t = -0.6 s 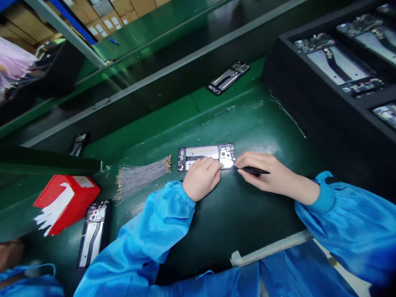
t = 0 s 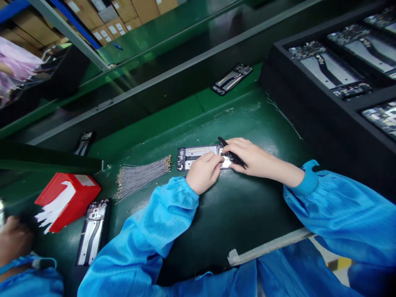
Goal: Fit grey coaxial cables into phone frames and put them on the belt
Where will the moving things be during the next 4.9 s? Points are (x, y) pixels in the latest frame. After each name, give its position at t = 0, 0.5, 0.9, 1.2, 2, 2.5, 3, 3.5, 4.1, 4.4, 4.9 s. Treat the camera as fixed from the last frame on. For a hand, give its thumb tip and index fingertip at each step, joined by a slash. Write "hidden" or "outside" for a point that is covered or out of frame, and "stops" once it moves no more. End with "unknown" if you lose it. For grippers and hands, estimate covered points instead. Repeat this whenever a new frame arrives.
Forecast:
black tweezers: (233, 153) (230, 151) (226, 149) (227, 149) (226, 148) (223, 148) (221, 147) (219, 149) (217, 149) (219, 149) (216, 137)
open phone frame: (206, 158) (205, 156) (204, 152) (202, 152) (193, 153) (191, 153) (188, 154) (190, 155) (193, 155) (192, 156) (183, 107)
open phone frame: (83, 144) (83, 144) (83, 144) (83, 144) (83, 144) (83, 144) (83, 144) (83, 144) (83, 144) (83, 144) (113, 128)
left hand: (220, 164)/(224, 163) (220, 171)/(228, 170) (220, 174)/(227, 171) (212, 172)/(221, 169) (212, 171)/(220, 170) (209, 169)/(217, 170) (209, 170)/(217, 173) (211, 166)/(213, 169) (211, 170)/(211, 174) (211, 170)/(212, 173) (135, 142)/(130, 137)
right hand: (231, 163)/(222, 155) (233, 163)/(221, 153) (231, 164)/(220, 153) (232, 163)/(221, 152) (229, 164)/(221, 151) (222, 164)/(218, 150) (220, 165)/(217, 150) (218, 164)/(214, 152) (220, 164)/(213, 152) (219, 164)/(214, 152) (210, 126)/(209, 117)

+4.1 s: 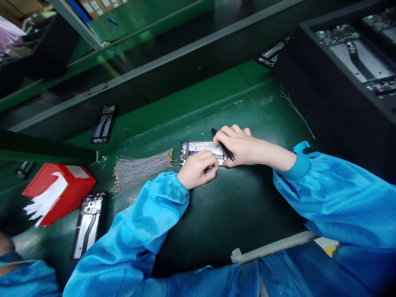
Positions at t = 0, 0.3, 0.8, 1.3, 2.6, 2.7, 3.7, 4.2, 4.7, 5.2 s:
black tweezers: (223, 144) (225, 144) (222, 131) (220, 119) (204, 153) (201, 153) (203, 145) stops
open phone frame: (208, 153) (208, 154) (199, 101) (254, 60) stops
open phone frame: (105, 124) (105, 124) (108, 115) (126, 118) (218, 153) (215, 155) (207, 147) stops
grey coaxial cable: hidden hidden hidden hidden (169, 160) (186, 161) stops
left hand: (216, 167)/(216, 171) (216, 167)/(217, 170) (133, 132)/(127, 126) (130, 127)/(117, 123) (170, 171)/(170, 173) (184, 165)/(186, 167) (186, 162)/(187, 164) stops
right hand: (225, 160)/(218, 147) (224, 160)/(220, 147) (216, 119)/(215, 108) (216, 127)/(214, 119) (201, 164)/(196, 153) (199, 157)/(191, 152) (194, 152)/(197, 153) (193, 153)/(194, 156) stops

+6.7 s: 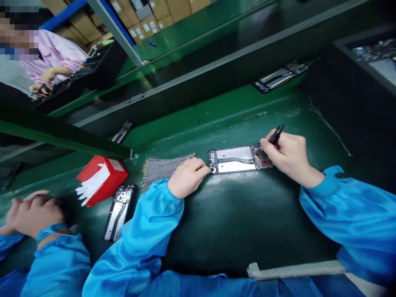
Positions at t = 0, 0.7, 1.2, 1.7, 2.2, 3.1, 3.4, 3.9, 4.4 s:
black tweezers: (273, 139) (281, 166) (279, 168) (278, 177) (278, 175) (268, 170) (266, 169) (262, 165) (259, 164)
open phone frame: (240, 159) (230, 158) (231, 157) (231, 157) (231, 158) (231, 167) stops
grey coaxial cable: (212, 172) (245, 174) (246, 175) (246, 176) (246, 176) (248, 181) (248, 181) (245, 181) (245, 182)
left hand: (206, 172)/(208, 173) (241, 177)/(237, 178) (244, 177)/(239, 178) (244, 176)/(239, 178) (243, 176)/(239, 178) (248, 176)/(245, 178) (247, 178)/(250, 178) (246, 186)/(255, 184) (248, 187)/(254, 184)
right hand: (259, 142)/(262, 149) (265, 168)/(264, 173) (261, 170)/(260, 174) (261, 177)/(258, 178) (261, 176)/(258, 178) (260, 177)/(254, 164) (261, 177)/(253, 166) (261, 176)/(250, 163) (260, 177)/(250, 163)

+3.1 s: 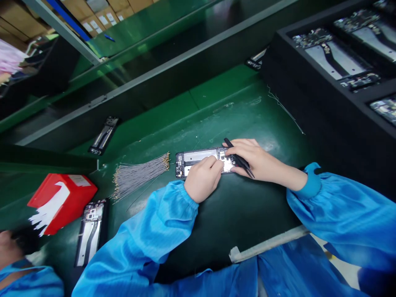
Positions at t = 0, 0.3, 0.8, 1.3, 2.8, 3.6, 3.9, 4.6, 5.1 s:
black tweezers: (239, 158) (237, 158) (233, 154) (231, 154) (227, 152) (223, 151) (219, 153) stops
grey coaxial cable: (223, 172) (223, 173) (220, 173) (220, 173) (217, 174) (216, 174) stops
left hand: (222, 167)/(221, 170) (221, 169)/(224, 169) (221, 178)/(229, 174) (222, 178)/(229, 174) (212, 176)/(223, 174) (211, 175)/(219, 176) (211, 176)/(219, 176) (211, 170)/(215, 173) (209, 175)/(215, 178)
right hand: (233, 167)/(226, 155) (234, 166)/(225, 157) (234, 165)/(223, 154) (233, 166)/(223, 155) (226, 168)/(221, 152) (222, 167)/(218, 152) (222, 167)/(215, 155) (217, 169)/(209, 155) (216, 170)/(210, 155)

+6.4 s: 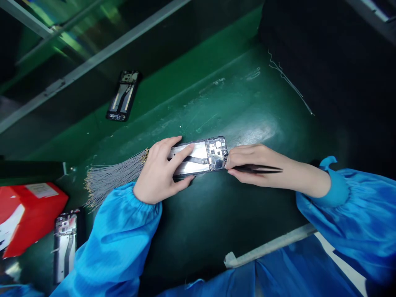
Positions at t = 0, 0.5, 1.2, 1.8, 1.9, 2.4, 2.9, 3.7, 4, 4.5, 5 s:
black tweezers: (255, 169) (258, 139) (243, 151) (210, 171) (198, 168) (188, 146) (187, 146) (184, 160) (183, 160) (259, 135) (258, 156)
open phone frame: (192, 158) (187, 75) (166, 23) stops
open phone frame: (123, 96) (123, 96) (172, 115) (204, 163) (203, 164) (207, 152) (205, 151) (204, 153) (202, 154) (200, 154) (193, 156)
grey coaxial cable: hidden hidden hidden hidden hidden (172, 161) (169, 161) (170, 166) (169, 170) (204, 170) (213, 169)
left hand: (190, 174)/(193, 146) (188, 96)/(179, 84) (172, 133)/(158, 105) (147, 164)/(150, 163) (149, 162)/(153, 163) (171, 164)/(175, 164) (169, 164)/(172, 166) (170, 165)/(174, 165) (169, 168)/(170, 168) (193, 177)/(193, 179) (209, 172)/(207, 175)
right hand: (231, 171)/(229, 176) (234, 145)/(232, 147) (230, 155)/(217, 151) (196, 172)/(184, 171) (183, 172)/(173, 170) (177, 156)/(176, 155) (172, 154)/(177, 155) (170, 163)/(176, 167) (172, 161)/(177, 163) (241, 141)/(243, 145) (237, 164)/(235, 163)

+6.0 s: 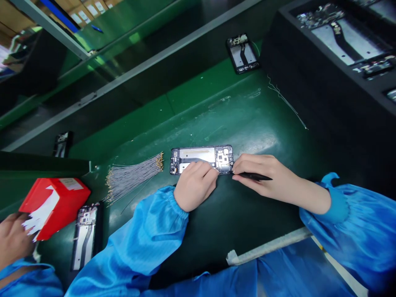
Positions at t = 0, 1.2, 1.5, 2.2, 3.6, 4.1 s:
black tweezers: (252, 177) (231, 155) (229, 152) (230, 151) (222, 149) (221, 149)
grey coaxial cable: (220, 174) (218, 174) (217, 174) (215, 174) (211, 174) (211, 174)
left hand: (217, 175)/(214, 178) (214, 177)/(225, 174) (213, 179)/(225, 176) (207, 175)/(218, 174) (205, 174)/(217, 174) (206, 174)/(213, 176)
right hand: (238, 176)/(234, 179) (231, 168)/(222, 159) (231, 167)/(221, 157) (228, 169)/(222, 157) (220, 168)/(217, 155) (217, 168)/(217, 154)

